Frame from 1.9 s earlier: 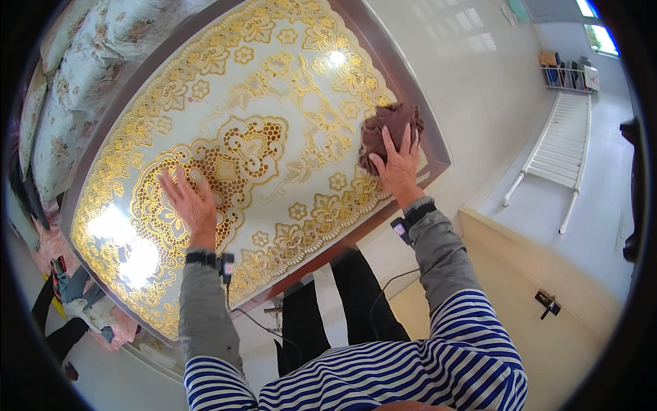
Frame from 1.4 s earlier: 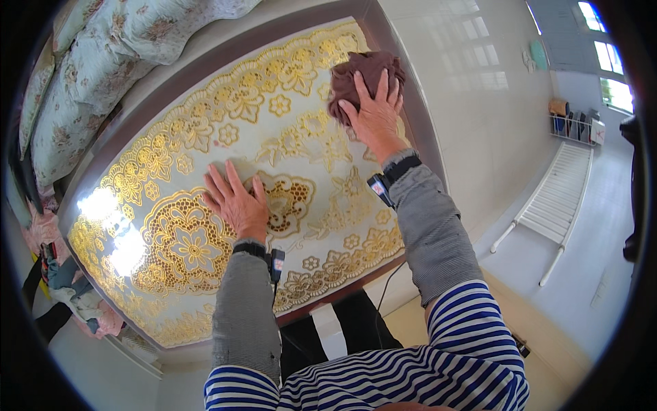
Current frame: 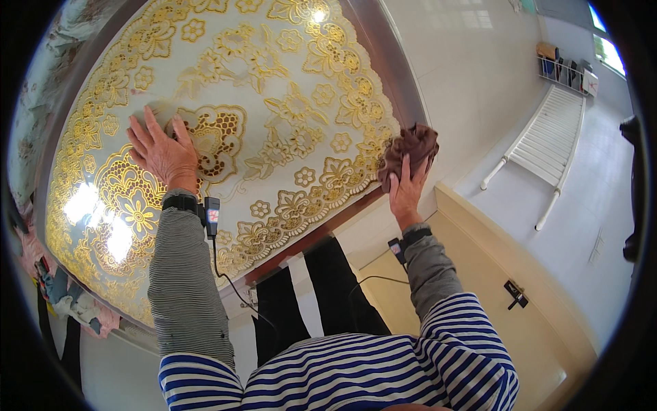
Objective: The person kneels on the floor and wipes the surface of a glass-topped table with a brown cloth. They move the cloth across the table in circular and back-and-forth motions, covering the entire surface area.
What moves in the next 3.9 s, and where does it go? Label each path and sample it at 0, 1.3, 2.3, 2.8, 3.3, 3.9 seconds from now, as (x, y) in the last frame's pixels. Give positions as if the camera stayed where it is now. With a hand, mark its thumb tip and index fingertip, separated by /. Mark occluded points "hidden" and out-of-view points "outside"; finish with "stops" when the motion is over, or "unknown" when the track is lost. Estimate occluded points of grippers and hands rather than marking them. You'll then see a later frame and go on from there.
brown cloth: (409, 156) outside (416, 120) (369, 181) (346, 113) outside
left hand: (176, 117)/(146, 105) (190, 127)/(156, 114) (179, 118)/(148, 106) (178, 111)/(147, 102) (179, 112)/(148, 102) (180, 125)/(149, 113)
right hand: (391, 170)/(404, 151) outside (407, 132)/(419, 112) (356, 198)/(366, 180) (335, 138)/(334, 115) outside

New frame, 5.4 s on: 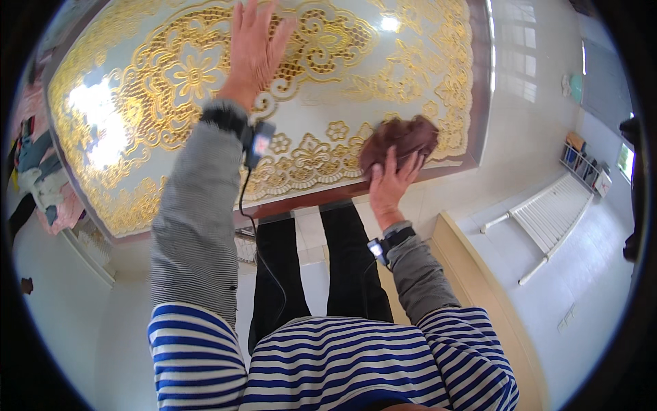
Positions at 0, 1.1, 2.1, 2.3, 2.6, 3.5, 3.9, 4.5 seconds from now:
brown cloth: (398, 147) (156, 110) (280, 36) (220, 68) (121, 177) (136, 218) stops
left hand: (286, 31)/(279, 2) (183, 118)/(162, 101) (319, 53)/(304, 24) (256, 79)/(234, 56) (142, 169)/(120, 167) (142, 202)/(125, 206) stops
right hand: (376, 165)/(390, 147) (371, 79)/(380, 54) (372, 82)/(381, 57) (376, 78)/(385, 54) (384, 70)/(394, 46) (382, 65)/(393, 41) (388, 61)/(398, 39) (273, 248)/(267, 237)

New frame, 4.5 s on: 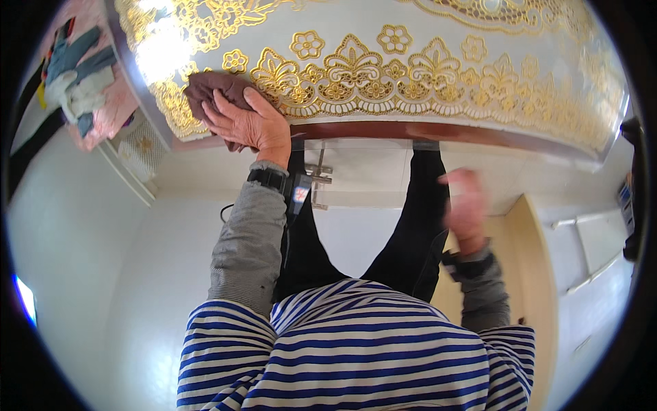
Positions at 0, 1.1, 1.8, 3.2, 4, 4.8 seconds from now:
brown cloth: (226, 106) (223, 100) (166, 104) (169, 106) (183, 136) (179, 132)
left hand: (252, 89)/(214, 91) (253, 128)/(234, 104) (194, 103)/(168, 95) (163, 106)/(163, 97) (165, 138)/(171, 125) (162, 136)/(168, 121)
right hand: (452, 188)/(450, 172) (339, 159)/(339, 154) (357, 159)/(357, 145) (395, 180)/(391, 177) (365, 134)/(362, 119) (310, 122)/(301, 111)

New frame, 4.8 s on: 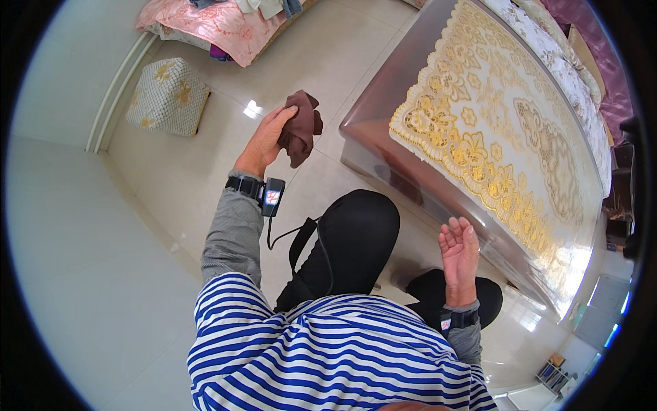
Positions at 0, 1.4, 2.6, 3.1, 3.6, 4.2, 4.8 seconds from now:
brown cloth: (301, 127) (342, 107) (318, 139) (344, 106) (311, 147) (395, 129) (509, 239)
left hand: (293, 105)/(302, 105) (356, 91)/(354, 95) (320, 118)/(328, 119) (358, 91)/(361, 97) (313, 132)/(320, 134) (413, 148)/(413, 115) (503, 262)/(519, 248)
right hand: (470, 231)/(459, 221) (460, 223)/(448, 217) (388, 156)/(397, 119) (387, 154)/(396, 118) (382, 152)/(392, 117) (437, 252)/(441, 234) (490, 303)/(493, 300)

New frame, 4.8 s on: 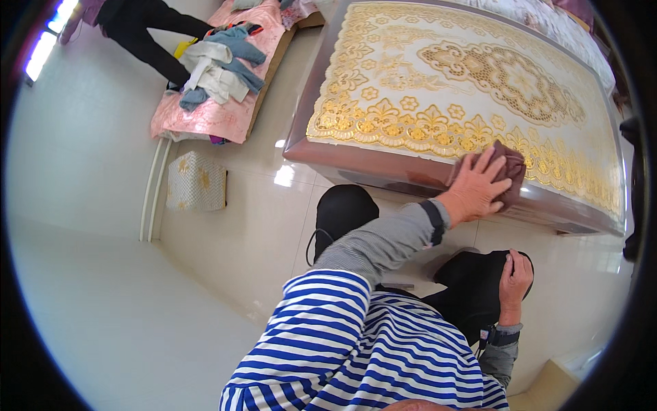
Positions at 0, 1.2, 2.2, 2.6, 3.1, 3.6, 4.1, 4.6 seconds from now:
brown cloth: (490, 177) (395, 112) (330, 87) (312, 96) (473, 94) (533, 125) (329, 64) (341, 102)
left hand: (497, 203)/(505, 180) (420, 122)/(406, 100) (350, 92)/(340, 81) (335, 88)/(317, 82) (496, 114)/(488, 91) (541, 150)/(540, 134) (348, 68)/(341, 58) (360, 115)/(350, 97)
right hand: (511, 255)/(512, 250) (495, 253)/(500, 246) (498, 250)/(501, 245) (483, 244)/(486, 236) (489, 249)/(494, 242) (496, 254)/(499, 247) (489, 244)/(491, 238) (483, 241)/(487, 236)

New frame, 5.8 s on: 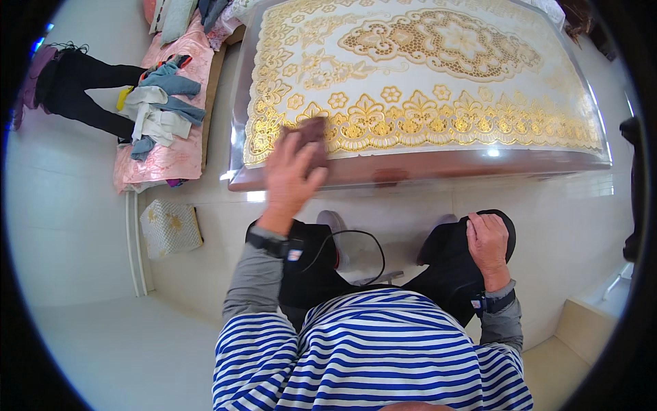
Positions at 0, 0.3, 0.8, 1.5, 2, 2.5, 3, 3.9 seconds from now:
brown cloth: (305, 147) (238, 151) (368, 106) (480, 89) (275, 86) (264, 107) (455, 101) (236, 148)
left hand: (324, 171)/(317, 147) (252, 158)/(240, 144) (396, 123)/(378, 93) (497, 114)/(490, 88) (298, 88)/(282, 79) (285, 98)/(266, 91) (478, 124)/(471, 95) (251, 150)/(230, 139)

